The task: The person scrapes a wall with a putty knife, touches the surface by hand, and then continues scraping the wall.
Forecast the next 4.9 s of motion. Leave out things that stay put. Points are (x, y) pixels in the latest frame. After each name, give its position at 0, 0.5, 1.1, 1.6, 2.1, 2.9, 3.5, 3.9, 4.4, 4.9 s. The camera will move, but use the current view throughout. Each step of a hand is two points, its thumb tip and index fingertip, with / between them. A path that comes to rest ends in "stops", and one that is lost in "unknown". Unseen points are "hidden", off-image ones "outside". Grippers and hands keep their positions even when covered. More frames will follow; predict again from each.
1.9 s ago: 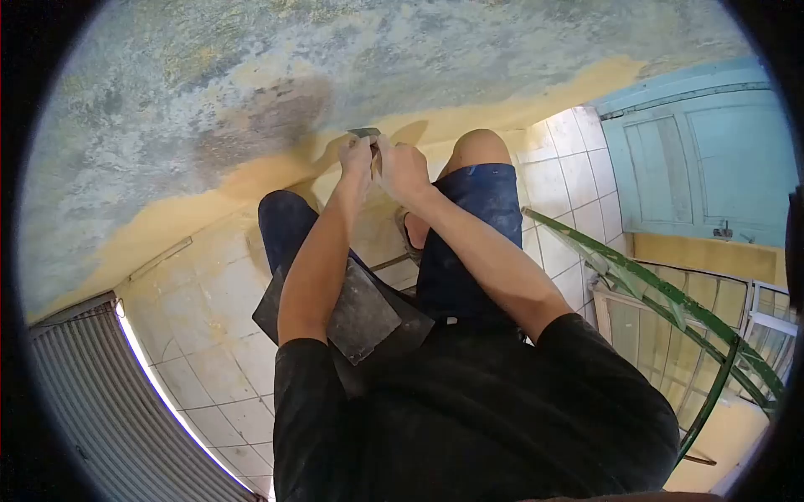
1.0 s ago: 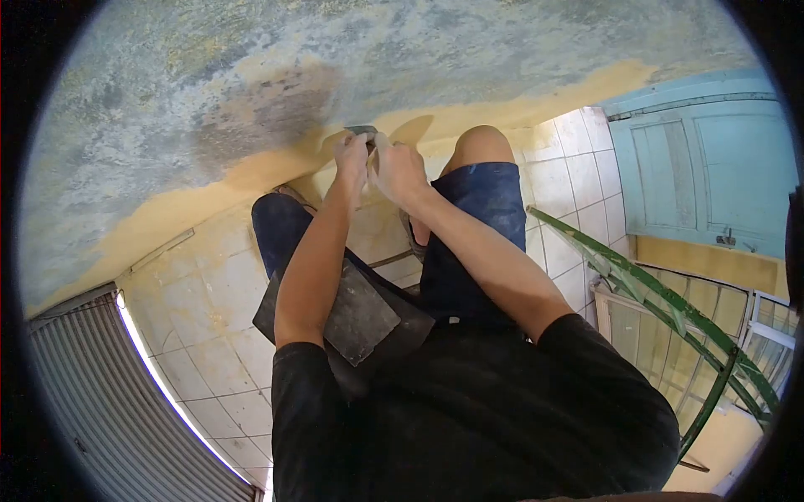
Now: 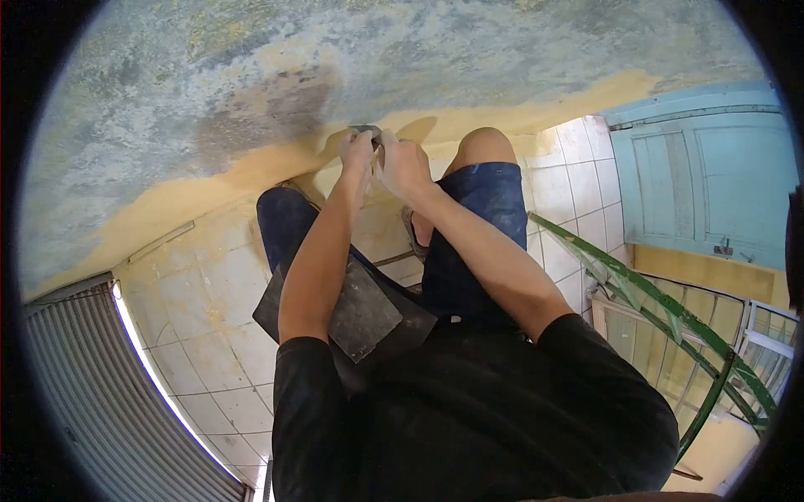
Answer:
right hand: (385, 153)/(388, 143) (386, 157)/(390, 148) (379, 160)/(384, 151) (377, 159)/(383, 147) (386, 157)/(391, 151) (379, 156)/(384, 148) (376, 157)/(382, 149) (371, 161)/(378, 152) (363, 163)/(372, 152) (370, 165)/(377, 154)

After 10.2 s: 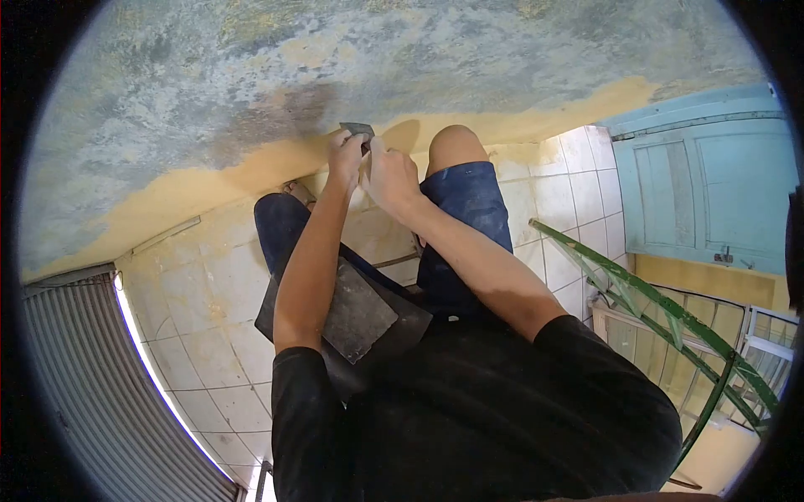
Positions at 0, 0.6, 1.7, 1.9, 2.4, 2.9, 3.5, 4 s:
right hand: (367, 160)/(374, 149) (367, 159)/(375, 148) (363, 161)/(369, 151) (361, 164)/(368, 154) (359, 163)/(365, 152) (357, 159)/(365, 151) (368, 159)/(374, 149) (384, 159)/(389, 147)

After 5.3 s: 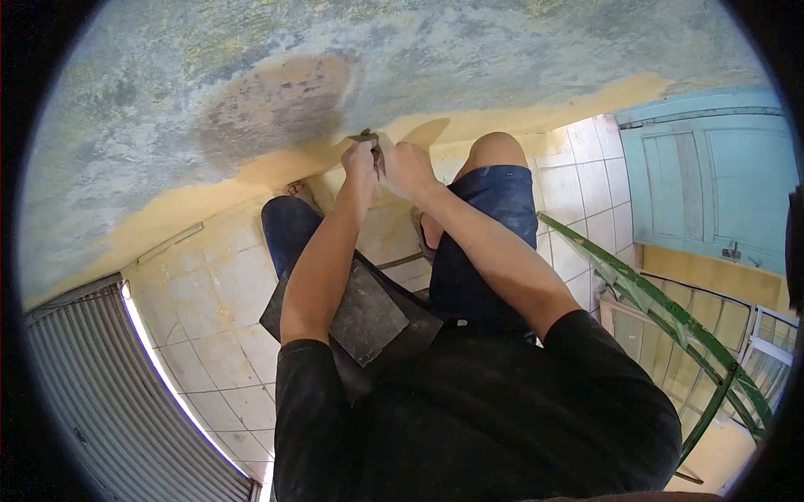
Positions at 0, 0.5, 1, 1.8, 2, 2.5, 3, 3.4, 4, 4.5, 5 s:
metal putty knife: (374, 143) (357, 148) (344, 176) hidden hidden hidden hidden hidden hidden (344, 160) (327, 164)
left hand: (370, 140)/(372, 138) (353, 145)/(355, 147) (316, 157)/(301, 149) (264, 186)/(247, 181) (275, 187)/(261, 187) (293, 145)/(279, 166) (307, 80)/(272, 126) (257, 78)/(268, 128) (308, 164)/(308, 174) (328, 162)/(330, 168) (316, 156)/(322, 161)
right hand: (382, 158)/(388, 147) (366, 167)/(369, 152) (358, 185)/(362, 172) (369, 214)/(371, 204) (374, 208)/(374, 200) (384, 202)/(392, 191) (391, 205)/(388, 192) (392, 204)/(389, 193) (394, 196)/(391, 188) (362, 172)/(367, 167) (354, 192)/(353, 175)

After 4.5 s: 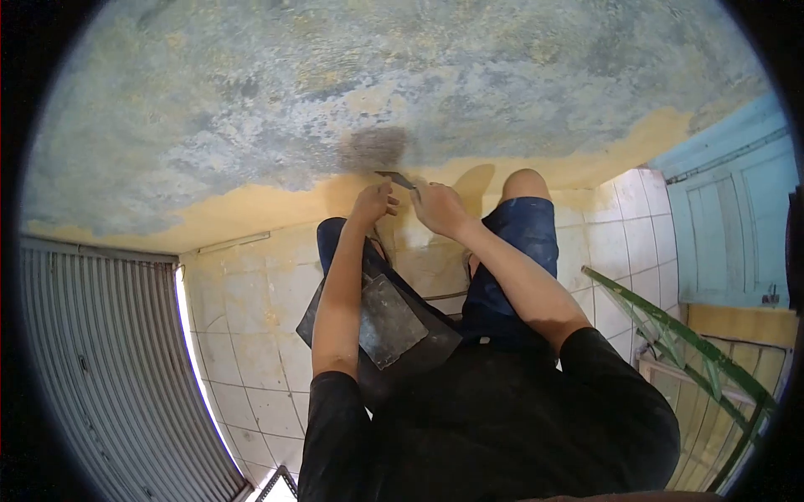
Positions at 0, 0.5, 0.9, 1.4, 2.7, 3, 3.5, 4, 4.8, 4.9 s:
metal putty knife: (403, 181) (389, 185) (408, 191) (423, 181) (427, 185) (447, 174) stops
left hand: (391, 186)/(392, 193) (381, 178)/(386, 184) (392, 184)/(395, 192) (410, 201)/(405, 187) (400, 220)/(393, 209) (393, 221)/(385, 211) (401, 219)/(392, 209) (395, 220)/(386, 209) stops
right hand: (416, 191)/(421, 190) (408, 208)/(409, 196) (421, 209)/(425, 201) (433, 197)/(435, 193) (433, 203)/(436, 198) (450, 196)/(457, 193) (449, 194)/(453, 192) stops

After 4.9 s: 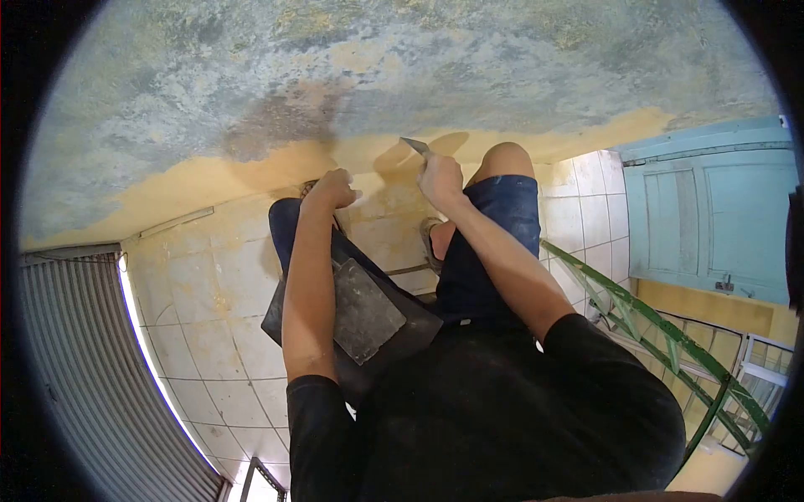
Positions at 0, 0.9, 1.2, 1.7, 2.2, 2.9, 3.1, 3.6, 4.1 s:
metal putty knife: (421, 148) (427, 151) (430, 150) (429, 153) (439, 151) (428, 153) stops
left hand: (358, 192)/(347, 181) (351, 198)/(341, 189) (349, 171)/(341, 158) (316, 160)/(304, 145) (318, 153)/(307, 142) (340, 158)/(329, 142) (335, 149)/(322, 133) (327, 138)/(303, 105) (334, 142)/(307, 106)
right hand: (422, 168)/(424, 164) (429, 167)/(430, 164) (434, 166)/(434, 161) (437, 164)/(435, 159) (447, 164)/(442, 162) (437, 163)/(432, 162) stops

